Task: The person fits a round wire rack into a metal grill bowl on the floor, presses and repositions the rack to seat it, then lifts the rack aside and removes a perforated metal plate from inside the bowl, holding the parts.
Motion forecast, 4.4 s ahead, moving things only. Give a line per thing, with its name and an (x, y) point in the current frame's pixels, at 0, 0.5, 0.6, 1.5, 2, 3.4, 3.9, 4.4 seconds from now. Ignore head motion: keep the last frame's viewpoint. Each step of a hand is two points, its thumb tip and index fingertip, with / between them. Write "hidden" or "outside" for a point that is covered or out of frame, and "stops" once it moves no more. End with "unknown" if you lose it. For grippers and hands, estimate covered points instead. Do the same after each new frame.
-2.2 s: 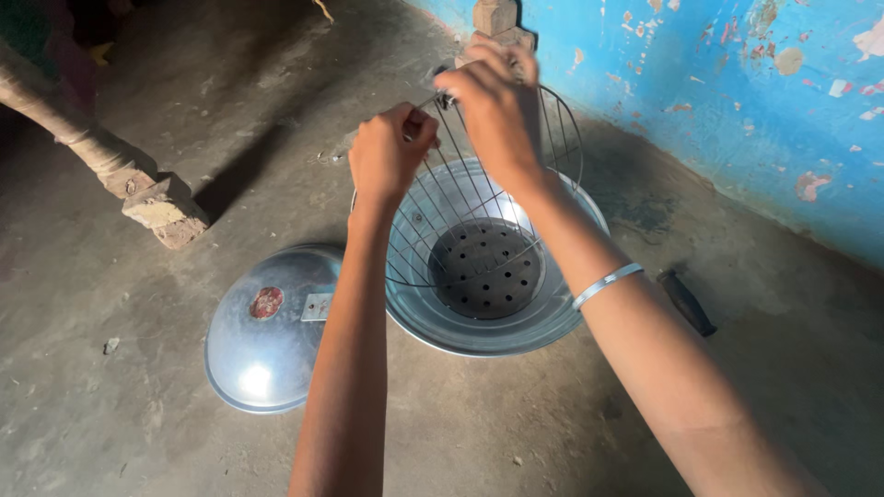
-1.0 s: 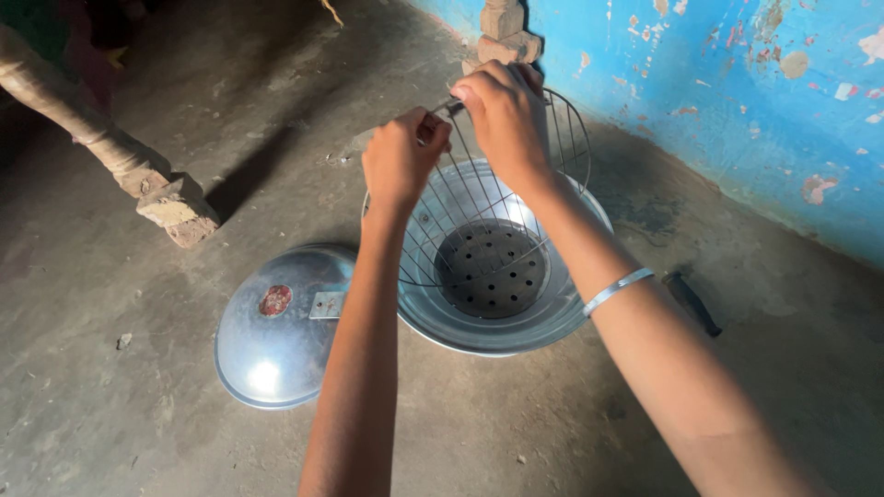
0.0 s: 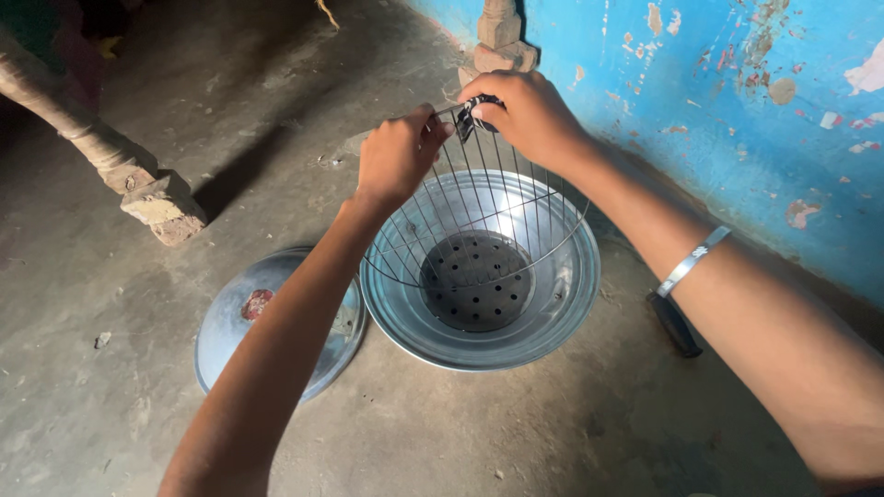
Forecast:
black-and-white patterned cloth: (474, 115) (474, 111) (475, 109) (470, 127) (482, 113) (513, 108) (485, 100) (488, 107)
left hand: (451, 125)/(436, 135) (445, 119)/(430, 136) (444, 119)/(428, 137) (434, 116)/(419, 131) (412, 120)/(402, 141) (407, 127)/(411, 148) (410, 125)/(414, 142) (415, 125)/(417, 142)
right hand: (476, 111)/(464, 97) (482, 100)/(473, 89) (483, 98)/(474, 87) (454, 100)/(446, 93) (488, 100)/(478, 80) (530, 103)/(523, 91) (503, 95)/(493, 82) (501, 93)/(489, 85)

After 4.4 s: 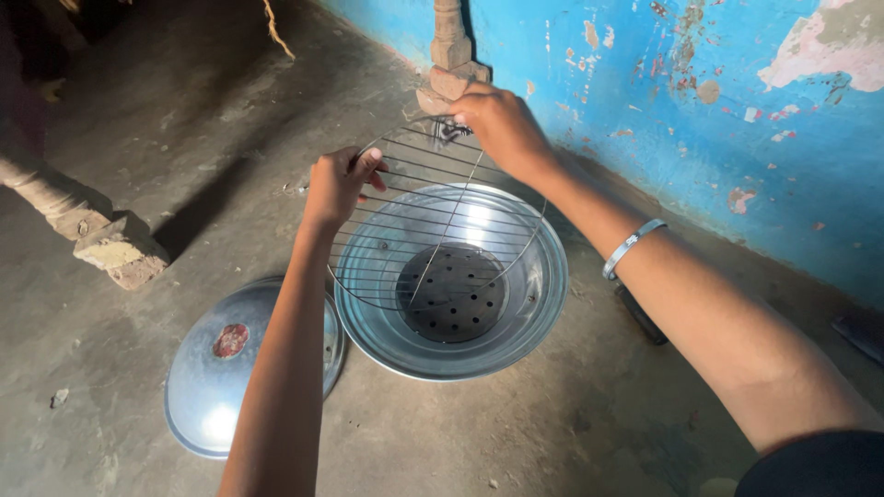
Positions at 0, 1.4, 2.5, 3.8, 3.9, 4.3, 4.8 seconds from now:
black-and-white patterned cloth: (447, 130) (457, 111) (374, 141) (446, 111) (482, 110) (448, 112) (510, 91)
left hand: (379, 150)/(383, 166) (385, 146)/(389, 164) (406, 147)/(406, 156) (403, 153)/(404, 169) (402, 152)/(402, 168) (396, 151)/(395, 166) (379, 154)/(380, 170)
right hand: (459, 117)/(446, 110) (488, 121)/(467, 111) (408, 138)/(397, 133) (464, 114)/(459, 105) (492, 111)/(487, 101) (460, 122)/(455, 105) (518, 94)/(512, 94)

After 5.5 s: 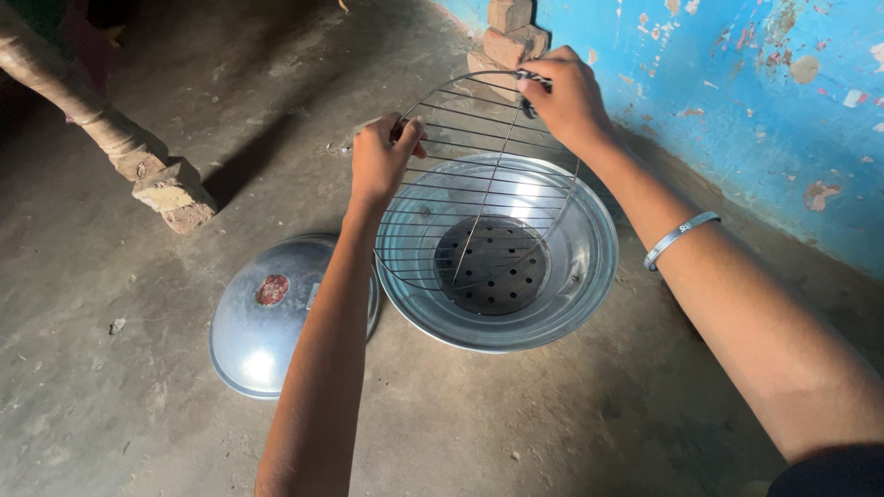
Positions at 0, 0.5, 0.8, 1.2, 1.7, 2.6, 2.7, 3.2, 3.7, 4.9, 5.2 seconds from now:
round wire rack: (478, 181) (479, 181) (479, 182) (486, 177) (487, 174) (492, 188) (492, 184) (481, 189) (476, 189) (477, 108) (461, 172)
black-and-white patterned cloth: (530, 94) (547, 103) (569, 115) (497, 77) (547, 84) (560, 94) (543, 86) (498, 92) (556, 109) (556, 59) (523, 180)
left hand: (420, 119)/(420, 140) (422, 117)/(422, 137) (408, 121)/(411, 144) (445, 115)/(438, 130) (434, 110)/(433, 139) (419, 138)/(403, 160) (435, 124)/(416, 142) (446, 102)/(426, 123) (442, 101)/(422, 124) (396, 84)/(381, 88) (362, 183)/(376, 174)
right hand: (525, 85)/(525, 73) (545, 81)/(546, 74) (566, 93)/(568, 88) (510, 82)/(494, 64) (556, 72)/(542, 64) (566, 84)/(555, 80) (548, 82)/(537, 75) (505, 89)/(490, 73) (559, 99)/(553, 90) (568, 52)/(563, 38) (537, 187)/(525, 168)

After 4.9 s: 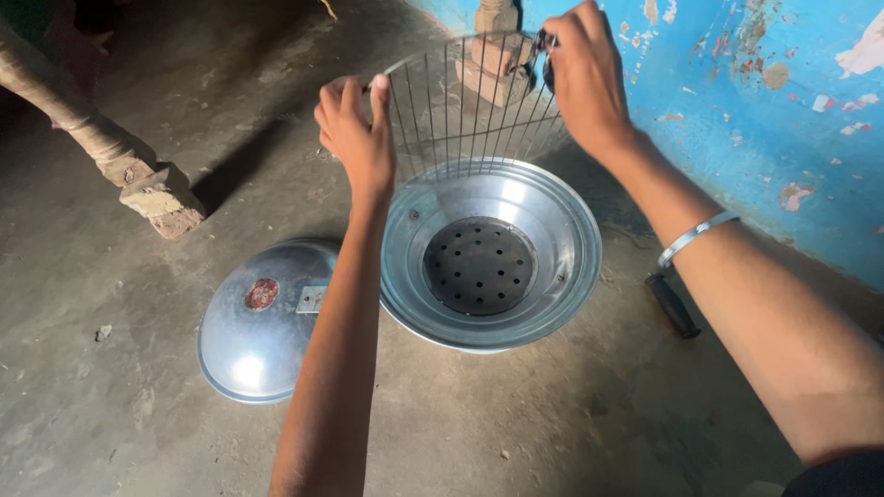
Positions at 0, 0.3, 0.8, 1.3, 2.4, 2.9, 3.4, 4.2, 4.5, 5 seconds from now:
round wire rack: (467, 106) (451, 170) (474, 221) (483, 226) stops
black-and-white patterned cloth: (544, 58) (513, 178) (537, 287) (518, 218) (498, 217) (490, 196) (476, 226) (464, 212) (473, 231) (442, 220)
left hand: (386, 82)/(371, 86) (352, 181)/(366, 172) (394, 255)/(381, 243) (436, 251)/(420, 238) (389, 200)/(443, 183) (496, 208)/(483, 191) (483, 251)/(472, 222) (469, 220)/(455, 201) (468, 246)/(455, 218) (443, 230)/(423, 203)
right hand: (555, 52)/(550, 38) (526, 185)/(515, 166) (548, 285)/(531, 279) (529, 216)/(515, 200) (512, 224)/(499, 204) (494, 201)/(497, 202) (499, 227)/(497, 203) stops

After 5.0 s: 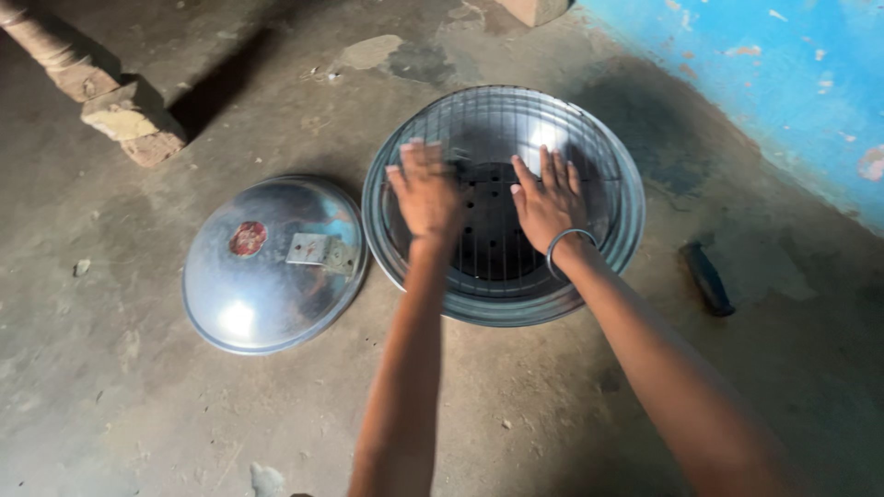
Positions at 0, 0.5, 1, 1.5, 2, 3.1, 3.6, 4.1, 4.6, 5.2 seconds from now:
black-and-white patterned cloth: (453, 171) (468, 180) (492, 194) (416, 179) (436, 169) (608, 144) (511, 178) (564, 173) (576, 179) (563, 165)
left hand: (453, 183)/(431, 149) (457, 197)/(452, 162) (492, 222)/(500, 192) (407, 182)/(410, 176) (434, 181)/(440, 172) (521, 198)/(493, 162) (519, 204)/(494, 163) (524, 202)/(495, 163) (519, 203)/(493, 166) (562, 201)/(536, 159)
right hand: (515, 188)/(517, 156) (516, 185)/(518, 156) (518, 186)/(519, 154) (516, 186)/(516, 157) (516, 186)/(516, 156) (606, 145)/(611, 136) (519, 179)/(507, 173) (571, 178)/(564, 172) (575, 185)/(573, 173) (559, 166)/(565, 158)

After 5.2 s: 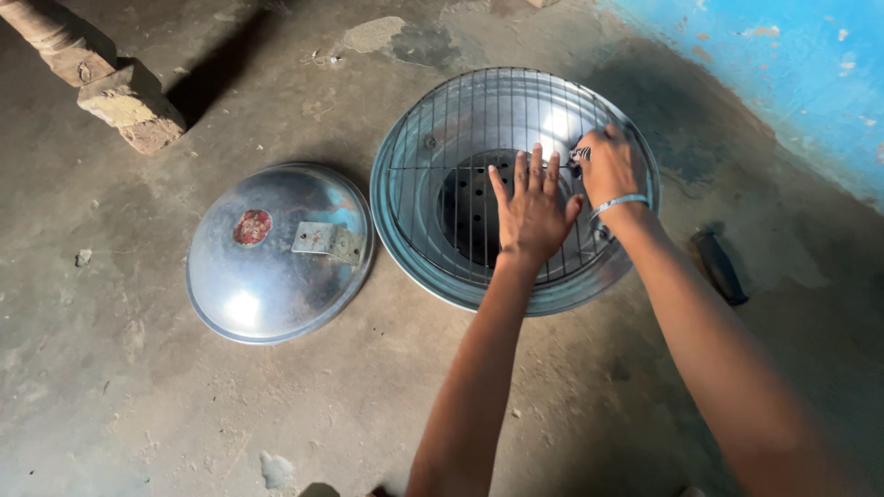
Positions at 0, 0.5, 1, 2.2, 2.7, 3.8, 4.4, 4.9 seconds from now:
black-and-white patterned cloth: (580, 157) (577, 113) (577, 110) (593, 211) (588, 236) (574, 173) (574, 169) (574, 164)
left hand: (580, 196)/(554, 151) (581, 196)/(554, 153) (579, 195)/(553, 153) (559, 193)/(552, 155) (554, 195)/(545, 159) stops
right hand: (576, 159)/(583, 151) (574, 109)/(581, 102) (574, 107)/(584, 101) (580, 221)/(593, 214) (578, 242)/(589, 230) (571, 173)/(579, 166) (571, 169)/(581, 163) (568, 163)/(578, 161)

